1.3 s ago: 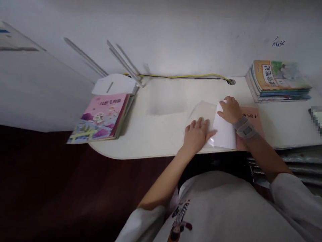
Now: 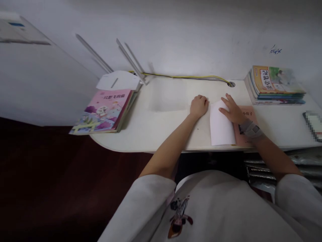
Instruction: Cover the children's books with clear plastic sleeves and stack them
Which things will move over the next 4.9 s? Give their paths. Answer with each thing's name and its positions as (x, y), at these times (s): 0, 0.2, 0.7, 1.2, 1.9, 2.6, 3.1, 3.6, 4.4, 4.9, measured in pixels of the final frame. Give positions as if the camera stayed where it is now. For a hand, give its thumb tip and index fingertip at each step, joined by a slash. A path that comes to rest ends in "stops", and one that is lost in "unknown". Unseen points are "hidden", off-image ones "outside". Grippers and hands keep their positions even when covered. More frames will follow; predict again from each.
yellow book with house picture and pink title page: (234, 125) (234, 124) (234, 125) (232, 126) (232, 127) (237, 125) (239, 124) (237, 120) (233, 128) (226, 128)
clear plastic book sleeve: (205, 125) (204, 124) (207, 124) (207, 124) (209, 126) (238, 122) (240, 120) (238, 115) (232, 141) (225, 154)
left hand: (207, 102)/(207, 102) (208, 100)/(209, 100) (229, 146)/(230, 142) (225, 146)/(225, 144) (194, 130)/(191, 133) (253, 129)/(249, 111) (248, 120)/(243, 103) (223, 110)/(220, 111) (214, 139)/(219, 130) (207, 142)/(216, 133)
right hand: (218, 110)/(220, 100) (222, 117)/(223, 105) (224, 117)/(223, 105) (220, 122)/(218, 114) (212, 126)/(215, 111) (270, 116)/(248, 111) (262, 131)/(254, 121) (257, 124)/(251, 123) (247, 147)/(243, 134) (242, 139)/(233, 131)

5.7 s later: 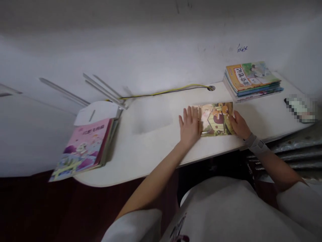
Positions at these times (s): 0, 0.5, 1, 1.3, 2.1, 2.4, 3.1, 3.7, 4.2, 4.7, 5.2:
yellow book with house picture and pink title page: (213, 120) (211, 121) (212, 122) (209, 124) (208, 125) (211, 125) (210, 125) stops
clear plastic book sleeve: (213, 118) (211, 118) (211, 118) (209, 121) (208, 123) (211, 123) (210, 123) stops
left hand: (202, 122)/(194, 109) (194, 114)/(189, 112) (190, 110)/(191, 111) (185, 112)/(184, 109) (209, 121)/(202, 113) (199, 120)/(192, 113) (203, 120)/(198, 113) (186, 117)/(188, 116) (191, 115)/(191, 109) (190, 116)/(189, 116) (190, 114)/(187, 118)
right hand: (229, 116)/(229, 115) (227, 112)/(231, 113) (226, 104)/(225, 104) (221, 105)/(220, 105) (209, 116)/(206, 107) (217, 116)/(219, 107) (211, 121)/(213, 111) (213, 120)/(214, 111) (215, 117)/(215, 108) (221, 110)/(218, 110) (219, 106)/(224, 111)

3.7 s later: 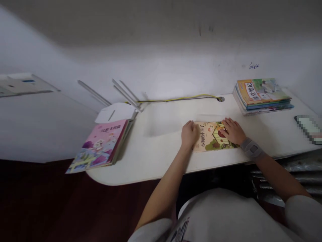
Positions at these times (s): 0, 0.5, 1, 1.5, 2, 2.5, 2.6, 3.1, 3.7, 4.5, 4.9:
yellow book with house picture and pink title page: (215, 136) (216, 135) (216, 135) (216, 134) (217, 136) (216, 137) (216, 137) (217, 137) (221, 134) (265, 86) (265, 87)
clear plastic book sleeve: (214, 132) (216, 133) (216, 135) (216, 134) (217, 136) (216, 137) (216, 137) (217, 137) (221, 134) (265, 86) (265, 87)
left hand: (196, 125)/(197, 124) (201, 124)/(200, 118) (200, 125)/(198, 124) (200, 123)/(197, 126) (197, 125)/(196, 125) (205, 128)/(207, 124) (204, 128)/(206, 124) (204, 122)/(198, 125) (201, 143)/(200, 139) (254, 87)/(252, 89) (247, 93)/(244, 94)
right hand: (221, 130)/(222, 121) (223, 128)/(223, 119) (230, 122)/(227, 121) (228, 118)/(233, 123) (227, 122)/(226, 121) (217, 127)/(216, 123) (222, 127)/(221, 121) (221, 129)/(224, 120) (221, 128)/(222, 120) (253, 133)/(251, 131) (253, 134)/(251, 131)

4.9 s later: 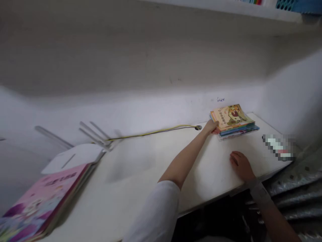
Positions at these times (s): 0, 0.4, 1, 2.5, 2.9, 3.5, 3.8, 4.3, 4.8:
clear plastic book sleeve: (130, 160) (130, 160) (130, 160) (130, 160) (123, 166) (146, 143) (163, 162) (177, 176) (177, 176)
pink book with cat picture: (38, 204) (38, 204) (38, 204) (38, 204) (38, 204) (38, 204) (38, 204) (38, 204) outside
left hand: (219, 122)/(218, 122) (178, 164)/(182, 161) (213, 107)/(212, 105) (192, 134)/(192, 130) (145, 166)/(138, 164) (136, 159)/(151, 153) (152, 180)/(161, 168) (98, 202)/(89, 192) (52, 212)/(52, 212)
right hand: (232, 159)/(230, 157) (222, 112)/(221, 112) (233, 105)/(233, 105) (224, 114)/(230, 110) (220, 110)/(224, 108) (177, 180)/(182, 154) (190, 172)/(175, 164) (191, 202)/(187, 181) (184, 204)/(179, 189)

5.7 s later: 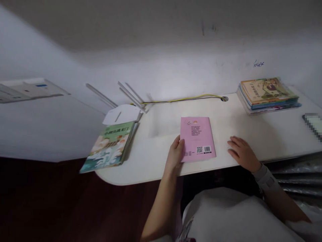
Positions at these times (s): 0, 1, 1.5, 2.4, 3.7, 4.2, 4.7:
clear plastic book sleeve: (221, 136) (221, 136) (221, 136) (240, 133) (237, 137) stops
pink book with cat picture: (198, 138) (198, 135) (209, 136) (212, 139) (211, 141) stops
left hand: (185, 139)/(186, 135) (195, 148)/(185, 133) (229, 148)/(234, 138) (239, 151)/(239, 142) (232, 145)/(230, 130) (233, 145)/(230, 132) (236, 136)/(232, 123)
right hand: (229, 151)/(226, 143) (215, 161)/(211, 146) (236, 144)/(238, 136) (241, 141)/(238, 133) (233, 133)/(233, 124) stops

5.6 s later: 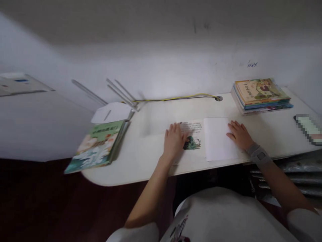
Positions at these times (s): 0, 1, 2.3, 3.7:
clear plastic book sleeve: (234, 138) (222, 139) (227, 142) (228, 140)
pink book with cat picture: (204, 141) (208, 142) (208, 146) (211, 143)
left hand: (188, 132)/(182, 125) (176, 146)/(178, 138) (185, 143)/(182, 134) (186, 145)/(183, 135)
right hand: (227, 133)/(227, 125) (216, 153)/(212, 138) (207, 172)/(205, 147) (219, 157)/(221, 139)

